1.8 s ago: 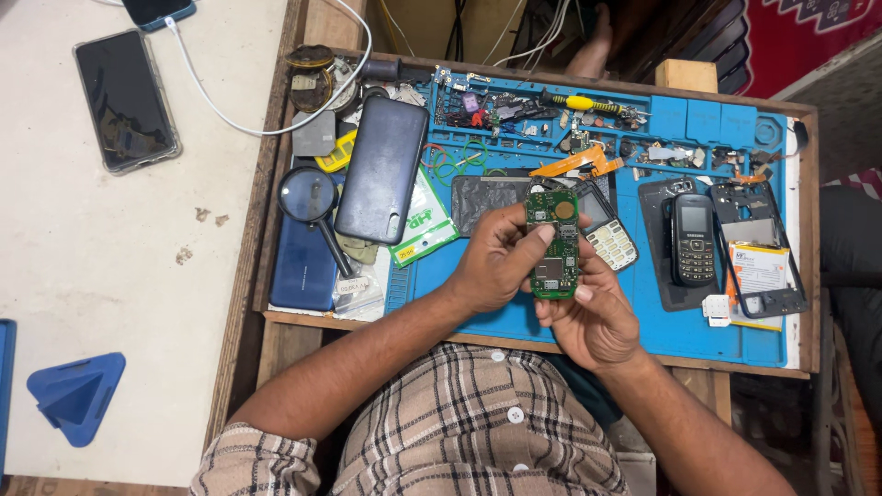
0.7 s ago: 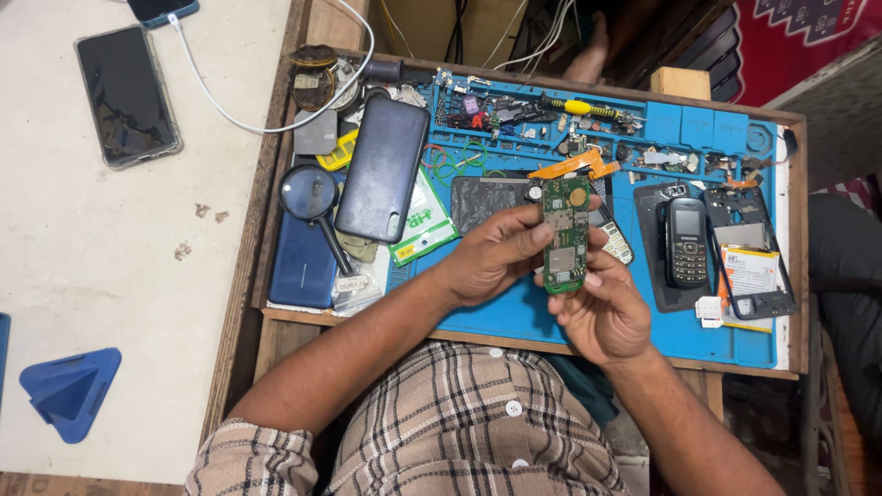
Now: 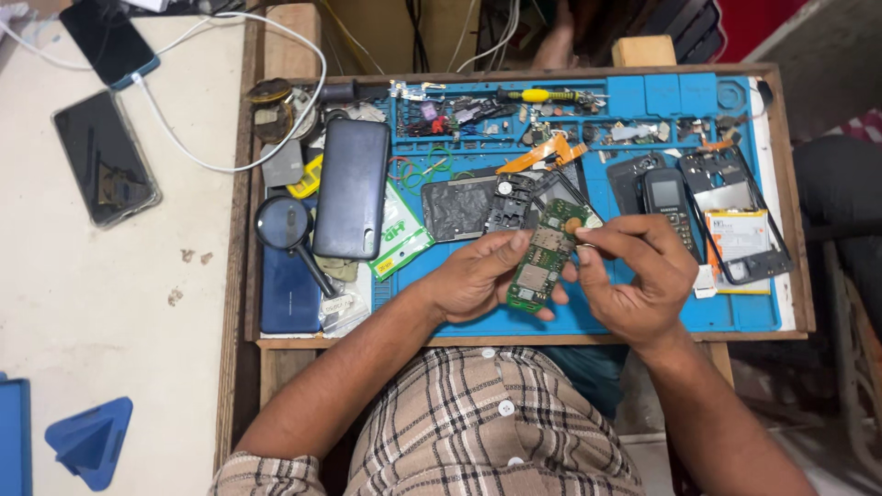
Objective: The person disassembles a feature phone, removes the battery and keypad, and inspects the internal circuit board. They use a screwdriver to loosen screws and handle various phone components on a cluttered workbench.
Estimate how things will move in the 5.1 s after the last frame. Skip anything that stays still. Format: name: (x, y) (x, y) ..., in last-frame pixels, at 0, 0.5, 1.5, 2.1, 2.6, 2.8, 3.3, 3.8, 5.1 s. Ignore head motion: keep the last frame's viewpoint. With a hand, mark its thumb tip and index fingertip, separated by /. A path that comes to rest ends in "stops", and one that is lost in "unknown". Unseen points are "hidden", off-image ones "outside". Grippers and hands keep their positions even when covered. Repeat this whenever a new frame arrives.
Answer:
green feature phone circuit board with screen: (546, 255) (547, 259) (548, 259) (547, 257) (537, 248) (534, 250) (525, 241) (499, 211) (527, 240)
small white and green phone battery: hidden hidden hidden hidden hidden hidden (550, 249) (536, 267) (595, 305)
left hand: (520, 232)/(569, 247) (522, 239)/(567, 257) (531, 241)/(570, 255) (527, 239)/(570, 248) (511, 232)/(555, 233) (508, 235)/(554, 232) (496, 225)/(550, 212) (467, 197)/(517, 180) (506, 220)/(548, 204)
right hand: (583, 246)/(589, 231) (574, 254)/(581, 239) (572, 259)/(575, 239) (567, 265)/(571, 235) (564, 263)/(557, 229) (566, 263)/(557, 233) (582, 254)/(580, 234) (533, 295)/(553, 253) (543, 285)/(543, 264)

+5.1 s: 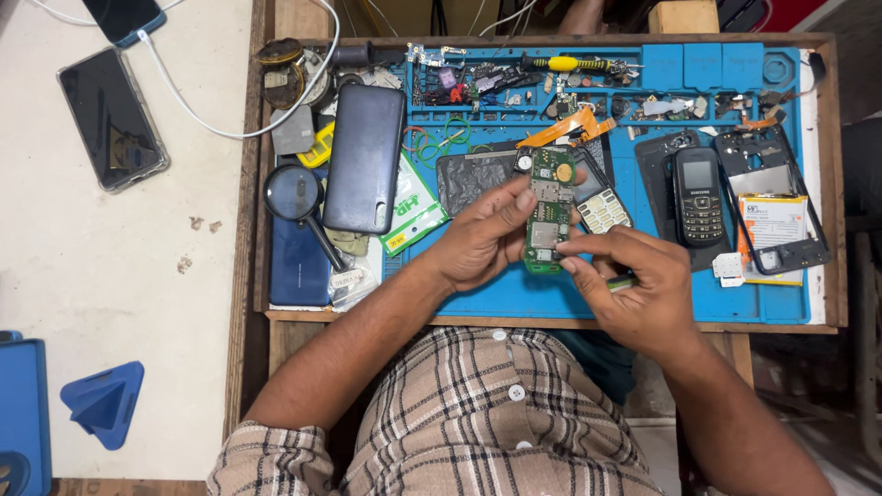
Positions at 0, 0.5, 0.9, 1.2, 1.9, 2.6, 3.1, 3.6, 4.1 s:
green feature phone circuit board with screen: (550, 212) (546, 208) (540, 205) (539, 210) (528, 215) (531, 216) (567, 222) (561, 215) (562, 216)
small white and green phone battery: (620, 284) (618, 284) (629, 269) (623, 230) (549, 271) (562, 269) (569, 224) (562, 218) (562, 216)
left hand: (528, 190)/(573, 174) (524, 186)/(569, 167) (517, 185)/(566, 164) (513, 197)/(567, 174) (499, 201)/(561, 174) (503, 198)/(564, 174) (547, 202)/(587, 201) (532, 189)/(576, 195) (532, 189)/(576, 193)
right hand: (564, 261)/(565, 238) (574, 264)/(580, 251) (605, 215)/(595, 205) (618, 237)/(623, 180) (554, 296)/(550, 241) (570, 297)/(564, 242) (568, 263)/(585, 215) (567, 261)/(573, 211) (567, 258)/(574, 215)

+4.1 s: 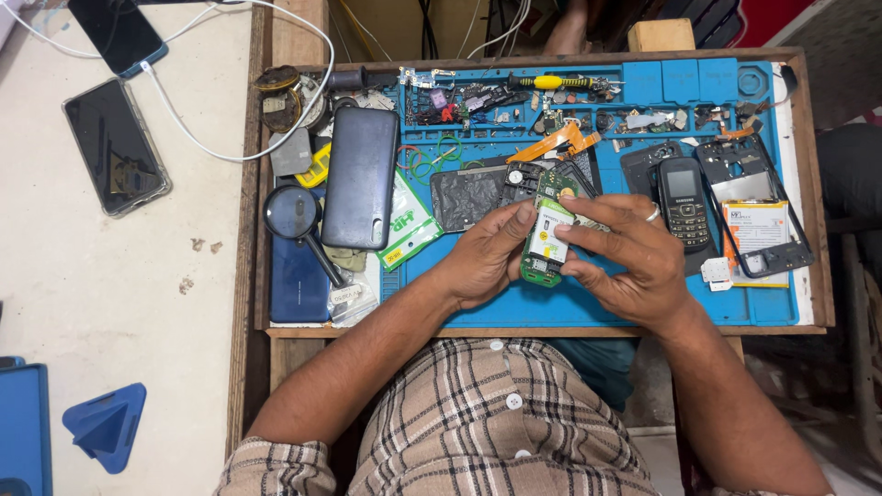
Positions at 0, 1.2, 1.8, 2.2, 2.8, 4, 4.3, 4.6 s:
green feature phone circuit board with screen: (551, 231) (580, 207) (584, 206) (562, 216) (538, 221) (505, 233) (492, 213) (493, 221)
small white and green phone battery: (551, 231) hidden hidden (572, 211) (550, 219) (513, 239) hidden hidden
left hand: (523, 206)/(564, 210) (531, 200)/(531, 213) (559, 229)/(531, 200) (560, 238)/(575, 222) (540, 243)/(551, 210) (504, 258)/(519, 208) (497, 240)/(472, 190) (501, 243)/(483, 198)
right hand: (558, 271)/(563, 230) (633, 225)/(618, 224) (639, 232)/(607, 212) (597, 257)/(598, 215) (569, 269)/(571, 219) (551, 293)/(571, 189) (565, 110)/(558, 84) (569, 99)/(578, 89)

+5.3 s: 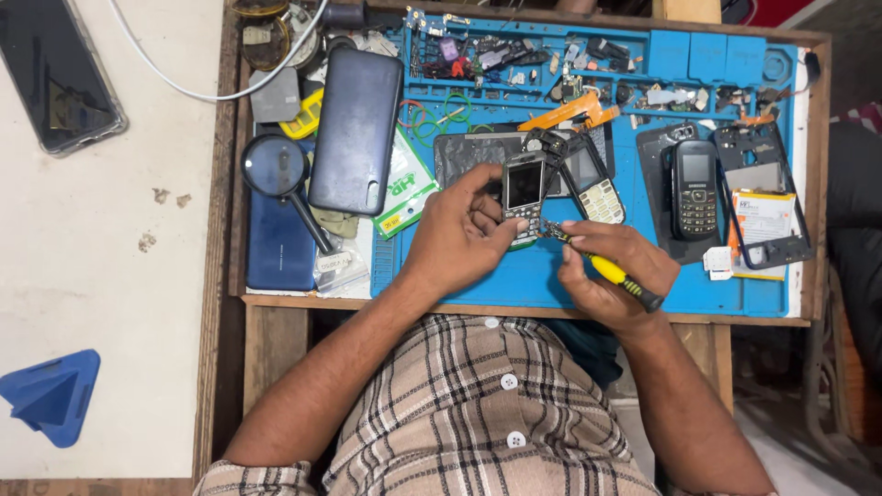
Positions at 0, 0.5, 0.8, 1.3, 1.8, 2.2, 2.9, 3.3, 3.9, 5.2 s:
yellow and black screwdriver: (604, 266) (600, 270) (597, 275) (595, 277) stops

